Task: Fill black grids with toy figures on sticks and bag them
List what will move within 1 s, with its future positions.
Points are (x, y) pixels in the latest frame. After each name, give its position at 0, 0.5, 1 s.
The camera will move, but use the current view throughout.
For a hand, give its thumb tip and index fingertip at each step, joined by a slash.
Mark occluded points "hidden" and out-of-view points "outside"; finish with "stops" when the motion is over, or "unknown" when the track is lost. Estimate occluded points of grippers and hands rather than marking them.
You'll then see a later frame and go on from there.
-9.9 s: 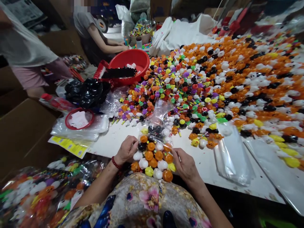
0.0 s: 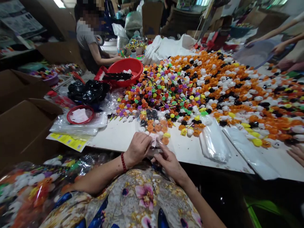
small white paper label: (153, 139) (155, 127) (156, 129)
left hand: (150, 142)/(151, 143) (154, 152)/(160, 150) (155, 145)/(162, 143)
right hand: (155, 155)/(153, 139) (149, 144)/(152, 129) (152, 148)/(149, 135)

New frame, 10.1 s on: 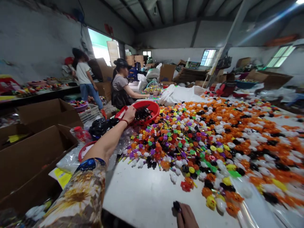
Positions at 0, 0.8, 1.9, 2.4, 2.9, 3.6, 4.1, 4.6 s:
black plastic grid: (141, 114) (136, 190) (139, 183) stops
black toy figure: hidden (188, 199) (185, 212) outside outside (192, 226) (203, 222) (201, 220)
red toy figure: (187, 184) (187, 184) (187, 184) (187, 184) (187, 184) (187, 184) (187, 184) (192, 203)
left hand: (134, 105)/(133, 108) (135, 215)/(139, 223) (186, 215)/(188, 214) (178, 227)/outside (178, 227)/(179, 227) (186, 216)/(185, 217) (185, 189)/(187, 186) (195, 196)/(190, 200)

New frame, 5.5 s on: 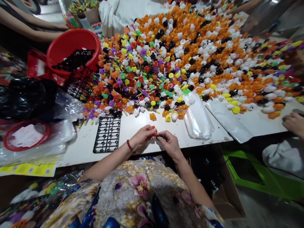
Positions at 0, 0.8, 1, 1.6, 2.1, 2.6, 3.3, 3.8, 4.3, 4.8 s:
black toy figure: (161, 136) (155, 127) (154, 122) (157, 134) (156, 139) (155, 140) (153, 128) stops
red toy figure: (153, 131) (157, 134) (158, 134) (147, 134) (148, 138) (150, 141) (146, 131) stops
orange toy figure: (153, 117) (153, 117) (153, 117) (153, 117) (153, 117) (153, 117) (152, 117) (145, 118) (132, 121) (127, 122)
black toy figure on a stick: hidden hidden hidden hidden hidden hidden hidden (156, 123) (144, 124) (144, 124)
left hand: (158, 130)/(153, 131) (163, 133)/(159, 137) (160, 130)/(158, 131) (149, 128)/(149, 132) (151, 131)/(148, 136) (152, 132)/(148, 136) (153, 120)/(153, 116) (146, 116)/(146, 117) (135, 120)/(132, 119) (128, 121)/(126, 121)
right hand: (158, 137)/(156, 136) (152, 124)/(155, 125) (152, 121)/(152, 119) (154, 135)/(152, 134) (151, 140)/(152, 140) (150, 141)/(152, 140) (156, 110)/(155, 113) (157, 119)/(154, 121) (153, 120)/(151, 120) (138, 107)/(136, 107)

